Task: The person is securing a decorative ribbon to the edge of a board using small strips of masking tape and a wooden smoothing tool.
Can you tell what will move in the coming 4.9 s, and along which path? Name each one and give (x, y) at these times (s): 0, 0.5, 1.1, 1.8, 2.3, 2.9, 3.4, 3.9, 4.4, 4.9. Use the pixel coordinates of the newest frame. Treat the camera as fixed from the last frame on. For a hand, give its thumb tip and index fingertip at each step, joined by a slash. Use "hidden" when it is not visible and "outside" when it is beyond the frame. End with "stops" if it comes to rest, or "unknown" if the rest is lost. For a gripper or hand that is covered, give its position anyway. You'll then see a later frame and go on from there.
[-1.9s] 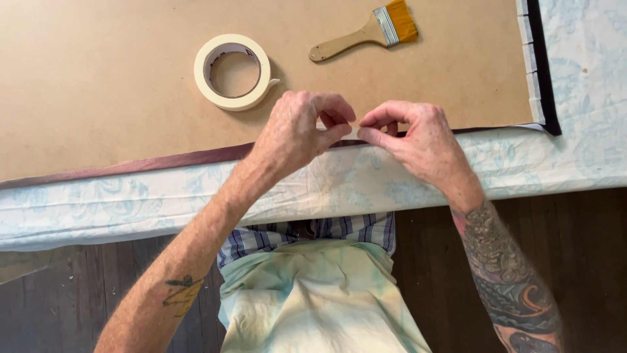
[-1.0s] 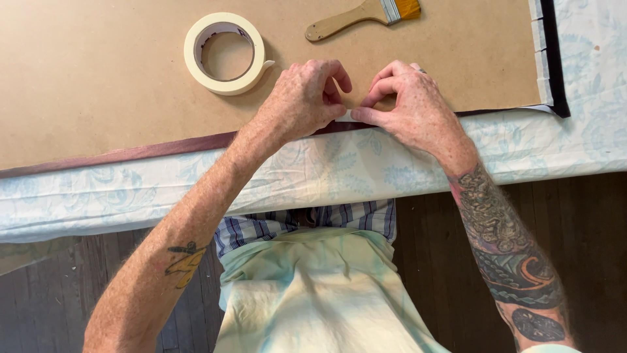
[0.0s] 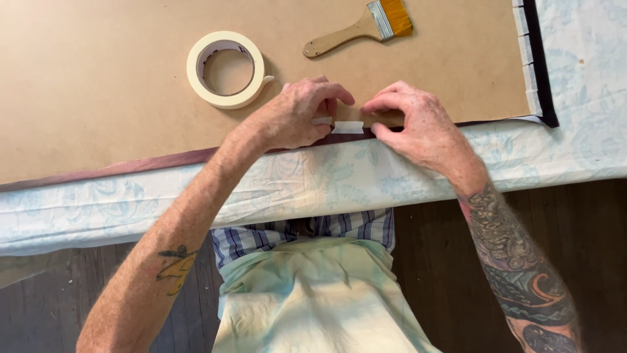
left hand: (323, 130)/(347, 108) (339, 133)/(338, 130) (339, 118)/(339, 126) (342, 122)/(333, 127) (340, 122)/(338, 127) (335, 126)/(329, 134) (331, 125)/(321, 129) (332, 122)/(330, 119) (330, 132)/(330, 121) unknown
right hand: (371, 132)/(365, 117) (360, 131)/(358, 124) (358, 132)/(360, 129) (352, 126)/(367, 130) (354, 129)/(369, 131) (354, 130)/(370, 129) (352, 130)/(372, 131) (350, 127)/(372, 133) (348, 129)/(364, 133) (348, 126)/(364, 120)

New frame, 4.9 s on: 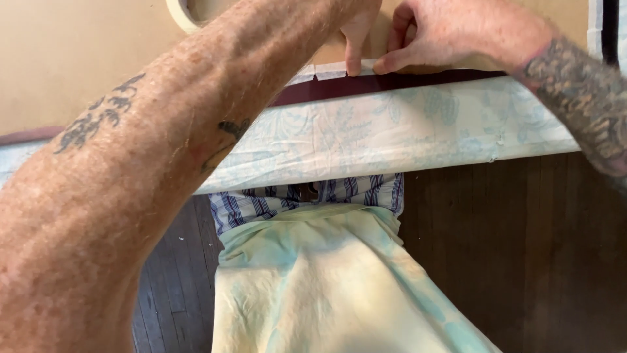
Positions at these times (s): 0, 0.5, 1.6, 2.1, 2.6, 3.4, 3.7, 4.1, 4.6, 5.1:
wooden-handled brush with orange bristles: hidden hidden (456, 21) (441, 34) (449, 36) (449, 38) (436, 37) (430, 40) (410, 45) (414, 34)
small strip of masking tape: (367, 67) (375, 68) (380, 56) stops
right hand: (374, 70)/(394, 62) (385, 71)/(409, 57) (445, 18)/(412, 17) (452, 41)/(399, 48) (463, 36)/(406, 48) (468, 42)/(397, 49) (468, 51)/(392, 49) (464, 50)/(391, 51) (430, 50)/(372, 57) (429, 41)/(367, 51)

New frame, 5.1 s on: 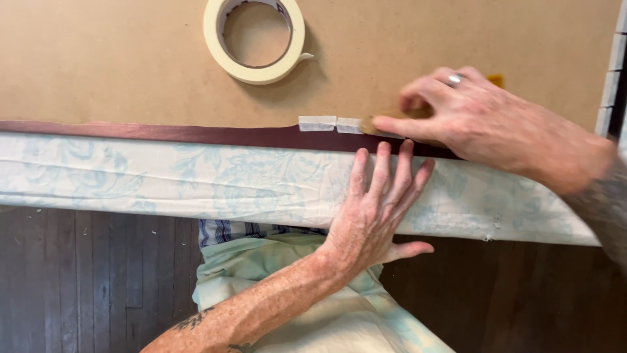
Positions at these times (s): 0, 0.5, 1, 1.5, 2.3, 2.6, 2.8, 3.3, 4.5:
wooden-handled brush with orange bristles: (423, 112) (453, 100) (453, 112) (465, 112) (524, 138) (509, 107) (494, 71) (469, 48) (403, 108)
left hand: (432, 250)/(426, 159) (432, 251)/(425, 159) (433, 251)/(428, 159) (434, 247)/(431, 158) (432, 212)/(422, 152) (426, 219)/(415, 155) (420, 221)/(416, 157) (377, 197)/(333, 117) (349, 193)/(319, 133)
right hand: (436, 120)/(377, 117) (468, 123)/(395, 108) (478, 136)/(404, 118) (487, 132)/(413, 120) (534, 130)/(534, 102) (503, 103)/(500, 74) (487, 83)/(481, 56) (452, 56)/(436, 39) (374, 115)/(341, 112)

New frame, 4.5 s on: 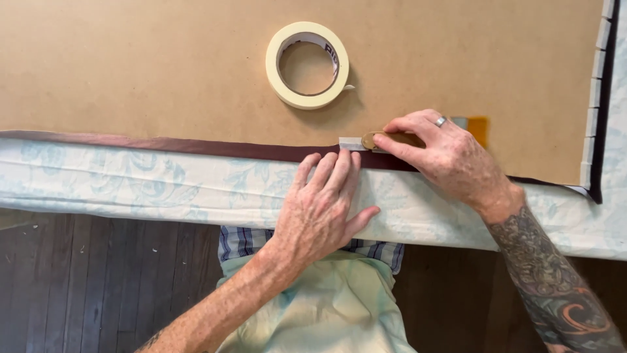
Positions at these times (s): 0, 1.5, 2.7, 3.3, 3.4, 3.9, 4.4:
roll of masking tape: (308, 65) (302, 59) hidden (258, 54) (259, 57) (256, 63) (256, 63)
wooden-handled brush with orange bristles: (431, 137) (450, 75) stops
small strip of masking tape: hidden hidden (338, 114) (354, 140) (351, 144) (324, 154) (320, 147)
left hand: (379, 209)/(356, 155) (312, 106)/(329, 82) (333, 112)/(329, 112) (305, 88)/(322, 33) (310, 93)/(315, 32) (323, 155)/(321, 141) (316, 144)/(311, 145)
right hand: (404, 142)/(377, 139) (338, 94)/(341, 66) (334, 114)/(340, 107) (347, 157)/(348, 132) (347, 160)/(346, 134) (322, 162)/(319, 115) (323, 146)/(331, 146)

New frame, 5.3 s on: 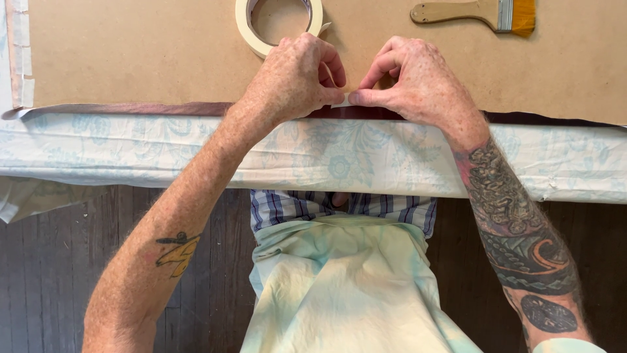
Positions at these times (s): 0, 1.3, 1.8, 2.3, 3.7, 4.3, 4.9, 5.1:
left hand: (342, 99)/(338, 92) (320, 96)/(336, 94) (334, 99)/(330, 102) (333, 99)/(334, 99) (326, 95)/(334, 81) stops
right hand: (348, 97)/(364, 96) (369, 93)/(364, 93) (358, 97)/(362, 93) (350, 100)/(356, 98) stops

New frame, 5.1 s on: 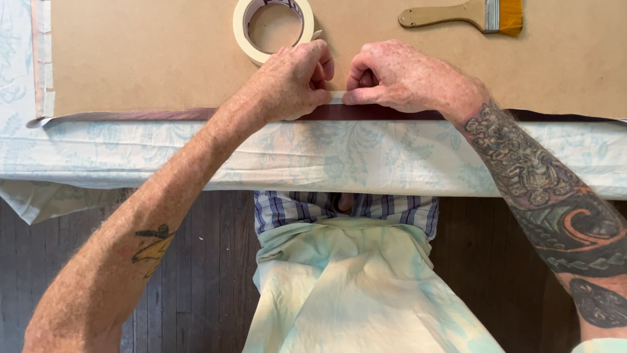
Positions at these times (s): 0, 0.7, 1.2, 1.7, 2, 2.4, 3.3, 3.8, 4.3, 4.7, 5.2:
wooden-handled brush with orange bristles: (469, 15) (469, 15) (469, 15) (469, 15) (469, 15) (440, 19) (404, 71) (406, 68) (405, 70) (437, 51) (467, 48)
left hand: (319, 96)/(325, 82) (312, 95)/(328, 80) (321, 98)/(324, 78) (324, 112)/(303, 79) (324, 103)/(303, 84) (334, 130)/(334, 105) (367, 158)/(334, 105) (367, 159)/(333, 107) (366, 161)/(334, 108) (367, 160)/(333, 107) (362, 153)/(331, 101)
right hand: (343, 102)/(358, 104) (342, 103)/(360, 100) (343, 107)/(358, 95) (352, 103)/(359, 89) (348, 104)/(359, 85) (429, 25)/(424, 8) (381, 88)/(347, 87) (384, 93)/(341, 87) (385, 91)/(348, 89) (402, 84)/(367, 77) (412, 77)/(387, 67)

